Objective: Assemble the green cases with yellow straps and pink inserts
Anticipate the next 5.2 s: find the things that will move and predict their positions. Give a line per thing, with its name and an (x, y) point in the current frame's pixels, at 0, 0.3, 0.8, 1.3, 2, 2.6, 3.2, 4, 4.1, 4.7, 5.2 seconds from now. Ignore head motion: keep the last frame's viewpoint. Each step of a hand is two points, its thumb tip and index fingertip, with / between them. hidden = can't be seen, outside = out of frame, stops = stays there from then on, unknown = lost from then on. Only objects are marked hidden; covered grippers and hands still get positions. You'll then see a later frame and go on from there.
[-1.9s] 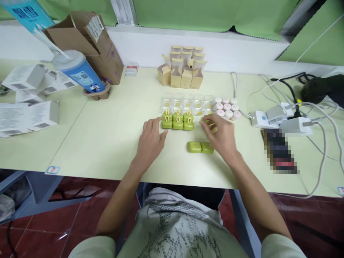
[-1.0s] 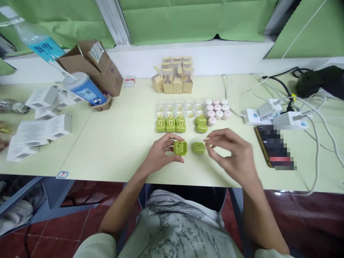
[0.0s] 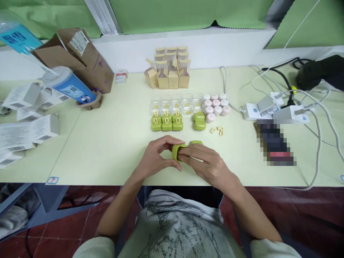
green case: (178, 152) (177, 150) (184, 156) (182, 155) (177, 152) (188, 118) stops
green case: (196, 143) (196, 143) (196, 143) (196, 143) (196, 143) (196, 143) (196, 143) (196, 143) (196, 143) (192, 153) (175, 146)
green case: (199, 118) (199, 118) (199, 118) (199, 118) (199, 118) hidden hidden (199, 121) (199, 121) (195, 135) (185, 139)
green case: (199, 125) (199, 125) (199, 125) (199, 125) (199, 125) hidden hidden hidden hidden hidden (187, 151)
yellow strap: hidden hidden hidden hidden (170, 145) (187, 113) stops
left hand: (186, 172)/(182, 144) (186, 167)/(182, 142) (191, 177)/(190, 149) (181, 144)/(176, 151) (180, 141)/(176, 145) (153, 126)/(150, 116) (157, 131)/(155, 119) (157, 131)/(155, 117) (158, 131)/(154, 117) (197, 160)/(194, 145) (178, 152)/(177, 144)
right hand: (184, 159)/(176, 162) (185, 155)/(176, 159) (179, 155)/(183, 148) (177, 154)/(183, 149) (177, 159)/(179, 145) (189, 120)/(189, 115) (188, 121)/(188, 116) (193, 117)/(194, 118) (197, 118)/(197, 118) (196, 138)/(196, 133) (193, 139)/(192, 133)

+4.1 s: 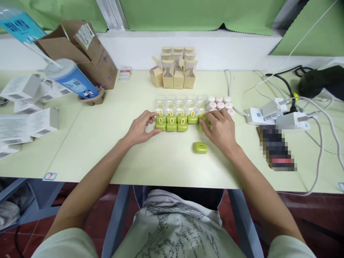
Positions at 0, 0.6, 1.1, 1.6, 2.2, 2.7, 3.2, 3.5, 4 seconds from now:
green case: (200, 148) (195, 153) (177, 146) (179, 146) (180, 145) (179, 147) (174, 144) (175, 144) (178, 147)
green case: (203, 122) (198, 135) (189, 139) stops
pink round insert: (214, 121) (214, 121) (214, 121) (217, 120) (222, 120) stops
left hand: (161, 130)/(158, 116) (200, 162)/(198, 146) (181, 152)/(180, 144) (182, 151)/(181, 143) (182, 151)/(181, 143) (182, 151)/(182, 139) (177, 151)/(173, 136) (177, 152)/(173, 137) (181, 158)/(174, 140)
right hand: (201, 119)/(201, 119) (200, 139)/(199, 134) (198, 140)/(196, 134) (216, 123)/(216, 119) (222, 122)/(223, 119) (227, 129)/(222, 125) (218, 135)/(212, 136) (213, 138)/(208, 138) (218, 138)/(212, 140)

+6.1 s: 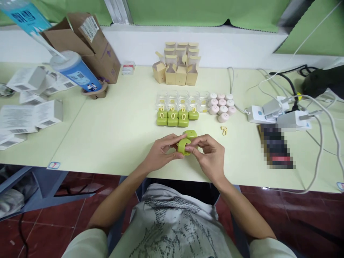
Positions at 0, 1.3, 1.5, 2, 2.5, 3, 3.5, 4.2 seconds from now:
green case: (183, 146) (180, 146) (181, 149) (197, 126) (194, 122) stops
green case: (190, 134) (190, 134) (190, 134) (190, 134) (190, 134) (190, 133) (184, 142) (180, 137)
yellow strap: hidden (175, 140) (178, 142) (197, 121) (194, 117) stops
left hand: (186, 158)/(187, 135) (178, 138)/(175, 143) (177, 141)/(177, 143) (158, 131)/(159, 122) (161, 134)/(159, 120) (190, 154)/(198, 139) (182, 148)/(187, 137) (185, 145)/(181, 131)
right hand: (184, 145)/(190, 146) (179, 157)/(181, 143) (180, 156)/(180, 142) (198, 128)/(199, 123) (194, 128)/(198, 123) (227, 133)/(226, 129) (224, 136)/(219, 133) (218, 131)/(216, 130)

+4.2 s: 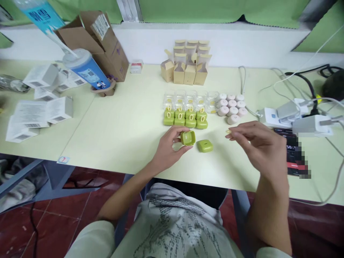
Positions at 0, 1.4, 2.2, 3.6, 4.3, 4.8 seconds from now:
green case: (188, 138) (189, 146) (190, 145) (193, 150) (223, 125) (220, 116)
yellow strap: (228, 132) hidden hidden (187, 144) (221, 118) (221, 110)
left hand: (193, 146)/(189, 132) (198, 156)/(199, 139) (199, 156)/(199, 138) (190, 139)/(183, 144) unknown
right hand: (230, 133)/(228, 133) (195, 147)/(189, 152) (200, 145)/(192, 150) (187, 148)/(190, 144) (211, 128)/(220, 118) (216, 119)/(219, 107)

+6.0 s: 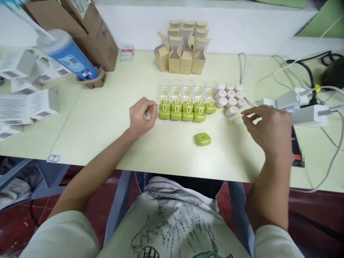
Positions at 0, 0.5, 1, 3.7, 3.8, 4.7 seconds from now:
green case: (203, 139) (198, 135) (189, 121) (205, 123) (208, 121) (199, 132)
yellow strap: (231, 123) (224, 129) (197, 123) hidden hidden (192, 125)
left hand: (159, 109)/(159, 110) (193, 139)/(205, 139) (194, 134)/(194, 116) unknown
right hand: (241, 114)/(238, 115) (220, 128)/(218, 127) (198, 128)/(194, 131) (201, 122)/(204, 117) (202, 123)/(205, 117) (196, 139)/(198, 127)

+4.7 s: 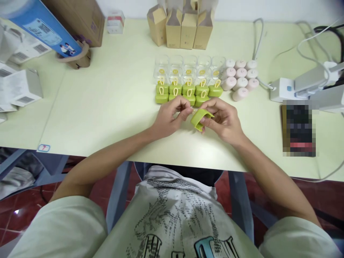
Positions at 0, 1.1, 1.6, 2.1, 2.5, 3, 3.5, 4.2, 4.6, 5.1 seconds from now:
green case: (201, 119) (216, 103) stops
yellow strap: (193, 110) (218, 96) stops
left hand: (195, 110)/(186, 113) (153, 75)/(151, 79) (149, 71)/(149, 78) (141, 58)/(133, 84) (146, 65)/(132, 82) (149, 73)/(134, 85) (151, 69)/(133, 84) unknown
right hand: (198, 127)/(201, 113) (215, 107)/(221, 97) (226, 94)/(230, 95) (271, 75)/(271, 94) (258, 83)/(270, 99) (244, 84)/(259, 105) (255, 78)/(265, 97) (237, 89)/(248, 80) (230, 93)/(250, 83) (242, 86)/(253, 76)

